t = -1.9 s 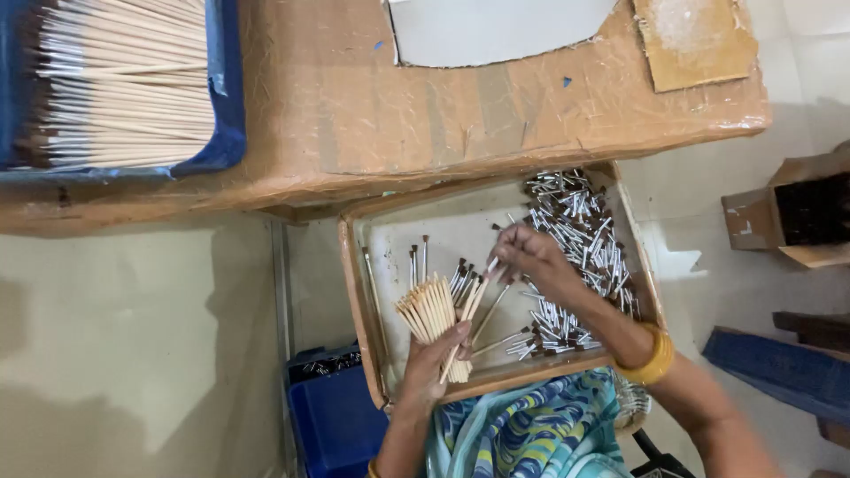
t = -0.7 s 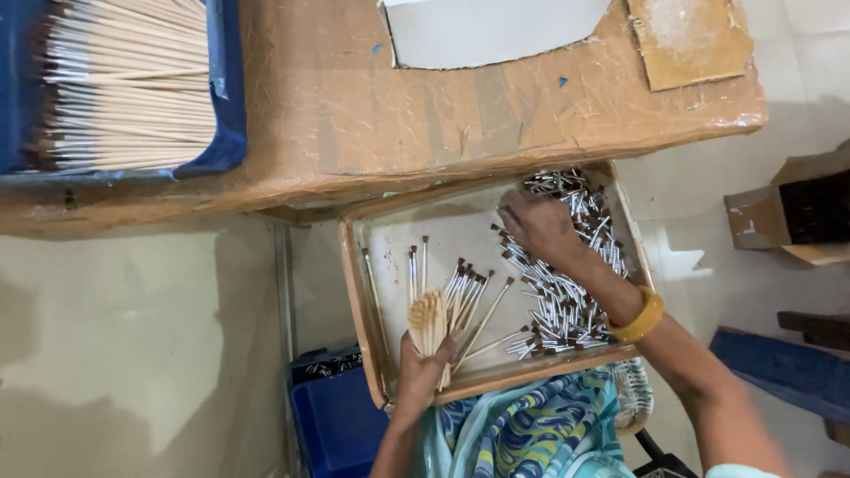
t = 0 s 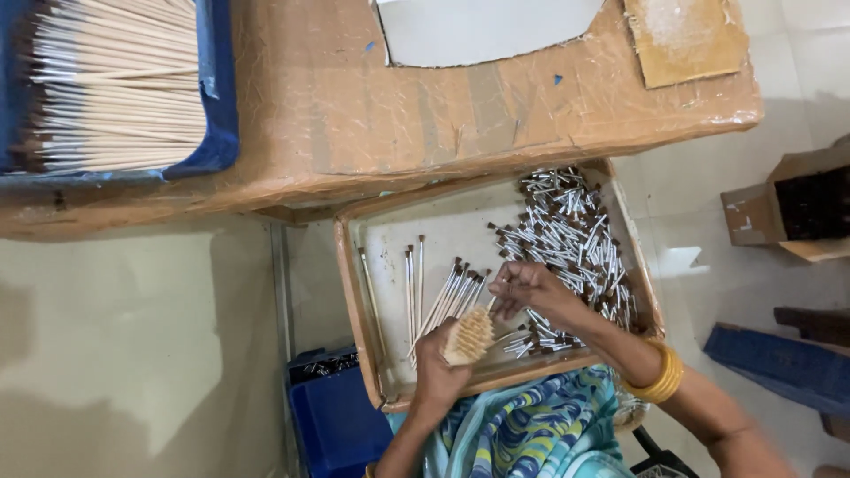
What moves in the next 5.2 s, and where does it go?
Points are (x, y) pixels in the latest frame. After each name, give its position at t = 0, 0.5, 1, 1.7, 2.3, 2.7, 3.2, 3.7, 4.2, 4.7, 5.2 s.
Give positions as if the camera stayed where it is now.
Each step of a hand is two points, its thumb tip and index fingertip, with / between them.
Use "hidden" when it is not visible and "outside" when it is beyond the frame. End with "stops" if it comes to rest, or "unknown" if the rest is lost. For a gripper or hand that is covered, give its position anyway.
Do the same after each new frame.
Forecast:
bundle of wooden brush handles: (467, 337) (423, 329) (437, 325) (458, 324) (429, 328) (434, 326) (436, 327) (424, 341) (426, 330) (454, 341) (422, 326)
brush head with metal ferrule: hidden hidden (447, 208) (447, 208) (447, 208) (447, 208) (447, 208) (449, 209) (480, 276) hidden hidden
left hand: (477, 346)/(475, 327) (448, 341)/(442, 333) (465, 330)/(462, 320) (482, 330)/(474, 312) (455, 332)/(451, 319) (462, 330)/(464, 321) (469, 334)/(464, 323) (439, 352)/(430, 329) (454, 335)/(454, 323) (457, 354)/(460, 326) (446, 334)/(443, 324)
right hand: (497, 284)/(496, 291) (512, 235)/(504, 224) (513, 226)/(515, 220) (505, 267)/(508, 270) (489, 242)/(489, 232) (506, 263)/(505, 268) (504, 271)/(504, 277) (462, 224)/(456, 209) (486, 264)/(483, 267) (488, 295)/(488, 302) (522, 222)/(519, 206)

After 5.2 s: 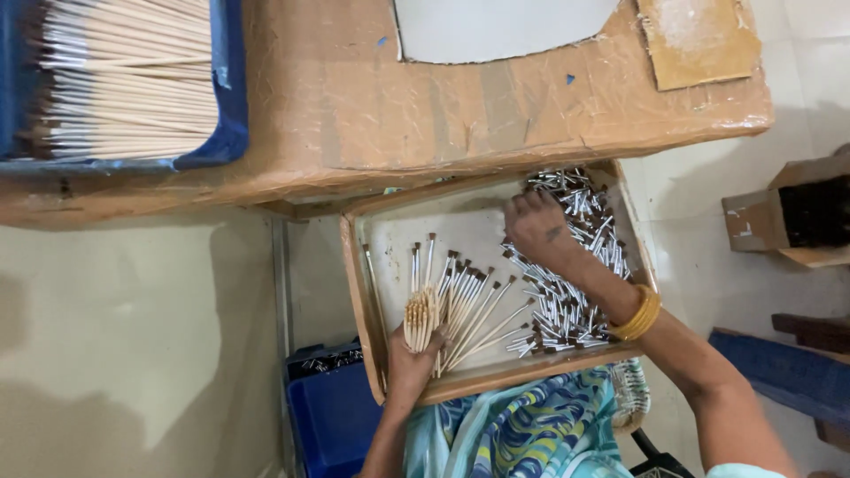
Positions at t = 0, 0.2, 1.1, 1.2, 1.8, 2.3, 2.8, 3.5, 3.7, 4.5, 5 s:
bundle of wooden brush handles: (420, 321) (415, 323) (443, 328) (430, 331) (433, 325) (449, 341) (425, 328) (438, 327) (444, 327) (421, 334) (431, 329)
left hand: (444, 330)/(440, 320) (444, 325)/(442, 317) (447, 342)/(438, 316) (450, 337)/(441, 321) (463, 329)/(466, 317) (446, 351)/(441, 325) (444, 333)/(434, 314) (467, 330)/(469, 320) (477, 334)/(470, 319) (443, 340)/(445, 333) (459, 329)/(462, 320)
right hand: (520, 219)/(518, 203) (514, 213)/(518, 205) (495, 247)/(499, 242) (501, 233)/(505, 222) (503, 265)/(499, 270) (506, 278)/(512, 259) (502, 235)/(510, 226) (511, 270)/(510, 275) (502, 283)/(503, 287) (498, 256)/(488, 241) (503, 263)/(501, 269)

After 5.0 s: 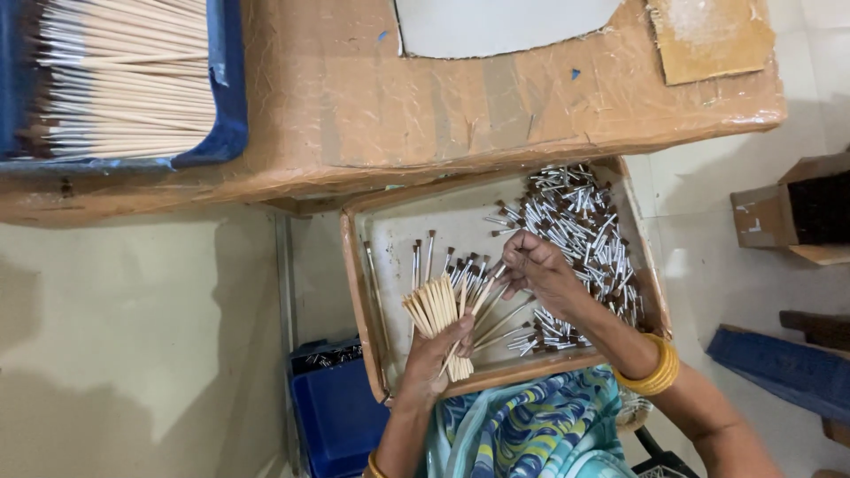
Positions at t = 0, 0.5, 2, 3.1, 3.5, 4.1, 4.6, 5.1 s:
bundle of wooden brush handles: (437, 320) (452, 330) (431, 326) (475, 344) (426, 332) (434, 320) (467, 345) (418, 327)
left hand: (466, 321)/(469, 311) (452, 345)/(446, 315) (450, 332)/(444, 320) (477, 347)/(466, 319) (442, 336)/(431, 323) (461, 320)/(466, 310) (465, 353)/(459, 320) (441, 331)/(438, 319)
right hand: (511, 255)/(510, 261) (491, 241)/(490, 233) (508, 257)/(506, 223) (488, 278)/(490, 285) (512, 229)/(504, 211) (505, 253)/(504, 260) (491, 274)/(490, 275) (505, 214)/(516, 216)

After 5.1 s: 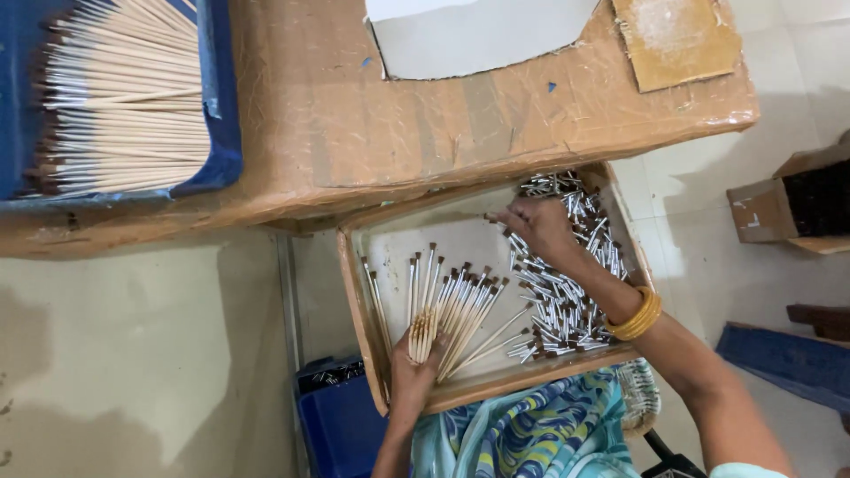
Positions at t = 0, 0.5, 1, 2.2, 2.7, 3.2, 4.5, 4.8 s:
bundle of wooden brush handles: (421, 337) (429, 329) (442, 323) (450, 316) (451, 319) (474, 326) (475, 327) (465, 347)
bunch of assembled paintbrushes: (454, 307) (454, 307) (454, 307) (454, 307) (454, 307) (439, 310) (426, 330) (426, 330)
left hand: (443, 340)/(440, 329) (458, 331)/(454, 316) (469, 323)/(473, 311) (477, 317)/(479, 308) (484, 324)/(479, 314) (459, 346)/(460, 314) (475, 341)/(481, 319) (464, 362)/(459, 338)
right hand: (499, 223)/(510, 225) (499, 225)/(504, 217) (508, 255)/(505, 261) (514, 256)/(512, 257) (506, 274)/(507, 277) (511, 212)/(502, 194) (503, 277)/(502, 279) (538, 244)/(532, 240)

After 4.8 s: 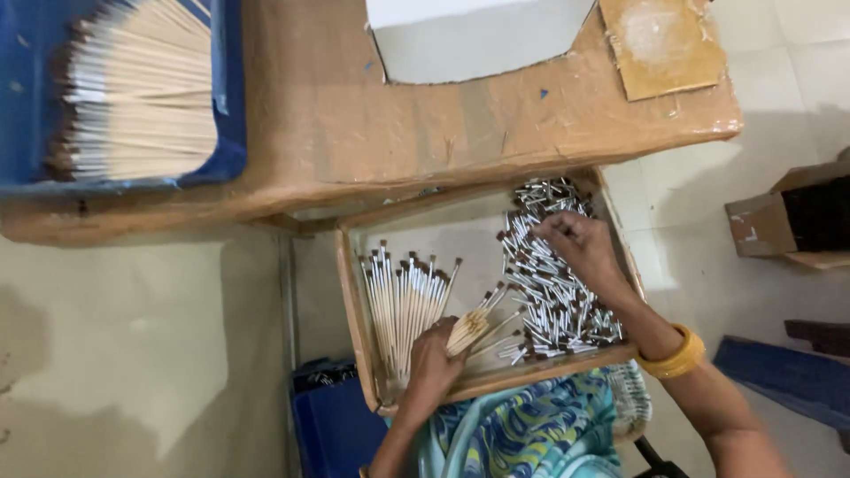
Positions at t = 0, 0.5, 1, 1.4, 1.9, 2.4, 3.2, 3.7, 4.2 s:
bundle of wooden brush handles: (466, 332) (443, 317) (451, 317) (477, 333) (438, 319) (450, 312) (486, 331) (442, 335) (431, 330)
left hand: (464, 346)/(460, 323) (454, 329)/(452, 318) (472, 319)/(477, 312) (477, 345)/(471, 326) (457, 327)/(454, 317) (478, 314)/(477, 316) (477, 346)/(475, 311) (450, 343)/(438, 328) (459, 331)/(454, 317)
right hand: (541, 235)/(536, 232) (530, 264)/(524, 253) (516, 264)/(511, 265) (498, 284)/(496, 289) (515, 209)/(517, 205) (519, 257)/(514, 261) (525, 268)/(518, 259) (530, 258)/(527, 243) (523, 236)/(517, 225)

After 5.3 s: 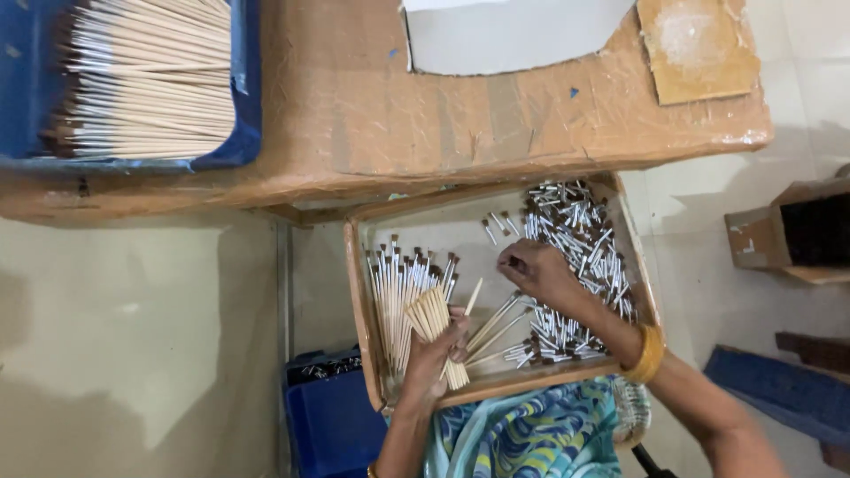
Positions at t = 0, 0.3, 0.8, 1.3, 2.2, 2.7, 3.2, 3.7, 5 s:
bundle of wooden brush handles: (432, 327) (440, 328) (452, 326) (417, 329) (449, 326) (426, 326) (438, 323) (448, 335) (444, 323)
left hand: (461, 324)/(460, 315) (467, 324)/(469, 314) (472, 338)/(470, 321) (435, 341)/(434, 326) (478, 333)/(473, 333) (436, 334)/(427, 305) (465, 326)/(471, 312) (448, 346)/(446, 324) (479, 330)/(480, 319)
right hand: (502, 269)/(504, 260) (508, 262)/(500, 265) (497, 277)/(497, 282) (495, 247)/(486, 231) (494, 288)/(495, 293) (501, 222)/(498, 208) (508, 264)/(502, 269) (493, 265)/(505, 253) (508, 281)/(506, 286)

